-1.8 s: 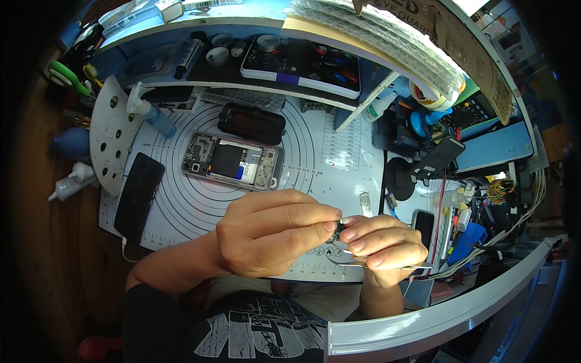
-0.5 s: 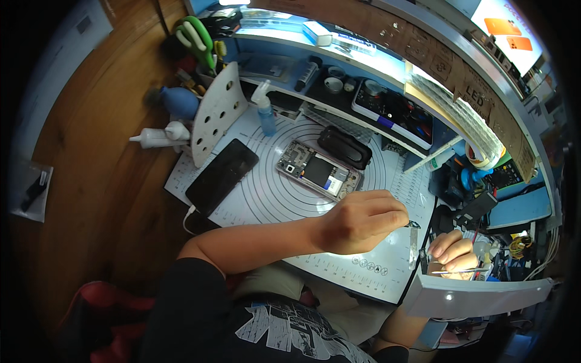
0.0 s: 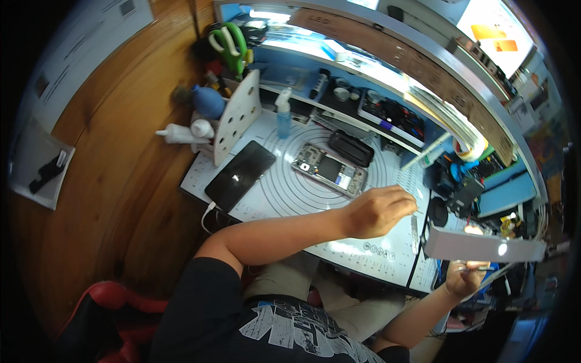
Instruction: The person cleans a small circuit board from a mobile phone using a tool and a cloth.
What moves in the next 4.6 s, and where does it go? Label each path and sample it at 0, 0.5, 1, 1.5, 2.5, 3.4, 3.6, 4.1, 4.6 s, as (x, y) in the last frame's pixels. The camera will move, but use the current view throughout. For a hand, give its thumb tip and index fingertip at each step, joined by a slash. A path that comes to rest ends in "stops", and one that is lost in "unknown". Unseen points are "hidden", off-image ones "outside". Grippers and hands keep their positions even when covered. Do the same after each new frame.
small green circuit board: (415, 212) (392, 208) (369, 204) (337, 205) (316, 212) (347, 219) (347, 218) (402, 217) (398, 215)
curved metal tweezers: (474, 270) (453, 260) (428, 252) (407, 245) stops
dark blue pen-shaped cleaning tool: hidden hidden hidden hidden hidden hidden (454, 289) (425, 246) (425, 266)
left hand: (405, 213)/(412, 208) (385, 195)/(397, 191) (370, 201)/(379, 201) (331, 207)/(336, 201) (316, 218)/(310, 210) (337, 223)/(341, 218) (341, 223)/(343, 219) (390, 216)/(396, 216) (385, 214)/(389, 214)
right hand: (465, 275)/(470, 266) (434, 260)/(437, 248) (403, 249)/(404, 246) (400, 251)/(400, 247) (560, 205)/(563, 200) (533, 308)/(534, 299) (457, 289)/(454, 285) (409, 246)/(418, 238) (468, 222)/(481, 218)

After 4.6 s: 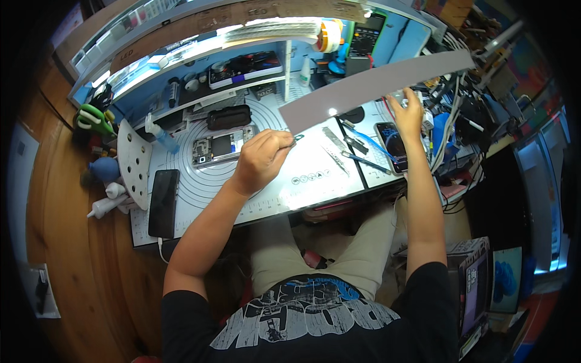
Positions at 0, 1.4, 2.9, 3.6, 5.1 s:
small green circuit board: (297, 138) (297, 143) (297, 149) stops
translucent needle-tip squeeze bottle: (396, 99) (402, 94) (361, 112) (364, 112) (372, 105)
right hand: (384, 99)/(395, 88) (393, 95)/(401, 81) (369, 121)/(347, 110) (363, 123)/(338, 114) (359, 164)/(362, 158)

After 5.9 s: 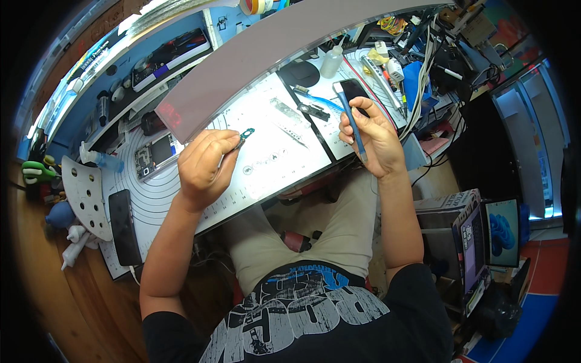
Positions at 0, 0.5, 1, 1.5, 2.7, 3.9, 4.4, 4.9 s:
small green circuit board: (245, 136) (249, 141) (268, 157) hidden (261, 156) stops
dark blue pen-shaped cleaning tool: (351, 122) (358, 125) (316, 176) (313, 183) (298, 195) (293, 171) stops
left hand: (232, 145)/(235, 139) (239, 151)/(239, 150) (256, 172)/(255, 167) (256, 170)/(254, 167) (253, 169)/(251, 165) (247, 165)/(246, 166) stops
right hand: (356, 110)/(350, 102) (376, 131)/(359, 114) (296, 174)/(291, 161) (291, 177)/(288, 165) (283, 180)/(280, 170) (287, 159)/(285, 144) stops

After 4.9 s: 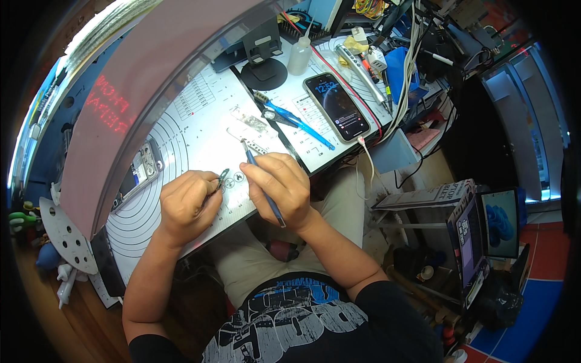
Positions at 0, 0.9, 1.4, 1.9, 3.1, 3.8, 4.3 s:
dark blue pen-shaped cleaning tool: (263, 186) (264, 187) (264, 186) (265, 186) (311, 225) (296, 221) hidden
left hand: (215, 188)/(211, 189) (213, 187)/(210, 190) (213, 188)/(210, 190) (214, 188)/(211, 190) (224, 190)/(219, 191) (223, 191)/(219, 191) (219, 200)/(217, 189)

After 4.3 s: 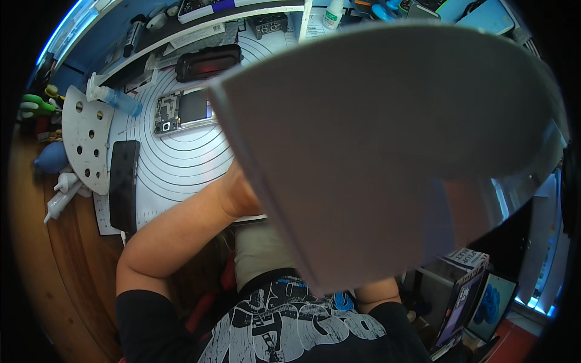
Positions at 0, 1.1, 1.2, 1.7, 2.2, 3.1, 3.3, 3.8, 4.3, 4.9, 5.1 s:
small green circuit board: hidden hidden hidden hidden (310, 138) (311, 107) (315, 107) (313, 113) (318, 125) (301, 134) (291, 142)
dark blue pen-shaped cleaning tool: hidden hidden hidden (371, 205) (376, 158) (396, 167) stops
translucent needle-tip squeeze bottle: (431, 82) (431, 82) (431, 82) (431, 82) (431, 82) (431, 82) (429, 82) (414, 142) (397, 147) (402, 157) (399, 158)
left hand: (296, 176)/(304, 165) (303, 169)/(309, 162) (303, 168)/(309, 161) (302, 149)/(305, 146) (296, 139)/(301, 135) (301, 126)/(307, 109) (304, 120)/(319, 98) (299, 120)/(311, 95) (302, 130)/(320, 115) (292, 134)/(312, 115) (284, 130)/(308, 114)
right hand: (345, 195)/(358, 187) (336, 187)/(347, 184) (336, 187)/(347, 184) (345, 172)/(352, 161) (374, 150)/(369, 124) (417, 92)/(432, 85) (415, 75)/(438, 69) (389, 134)/(422, 116) (374, 144)/(387, 122) (387, 157)/(378, 138) (386, 157)/(377, 140)

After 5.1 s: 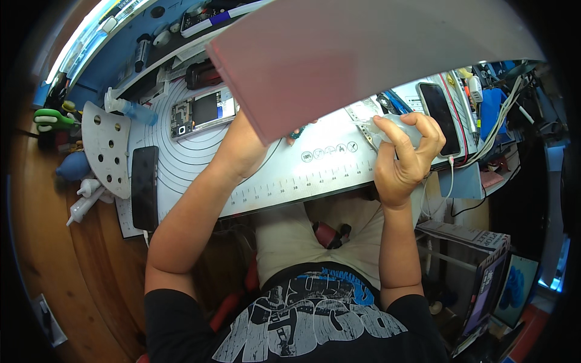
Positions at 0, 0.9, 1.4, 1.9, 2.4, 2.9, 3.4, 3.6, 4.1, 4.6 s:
small green circuit board: (298, 132) (303, 122) (307, 115) (308, 130) (309, 130) (313, 132) stops
translucent needle-tip squeeze bottle: (398, 132) (395, 132) (433, 68) (426, 72) (419, 79) (424, 85) (422, 87) (417, 81) (315, 17) (305, 20)
left hand: (290, 122)/(311, 105) (292, 123)/(312, 112) (301, 119)/(311, 107) (307, 130)/(316, 113) (307, 128)/(314, 112) (310, 130)/(315, 121) (310, 130)/(317, 118) (309, 128)/(316, 117) (310, 127)/(318, 112) (312, 132)/(318, 118)
right hand: (390, 138)/(377, 120) (390, 139)/(376, 121) (413, 66)/(437, 55) (406, 68)/(428, 56) (419, 86)/(430, 83) (407, 98)/(412, 99) (418, 70)/(443, 75) (410, 67)/(431, 66) (311, 24)/(326, 6) (398, 85)/(402, 82)

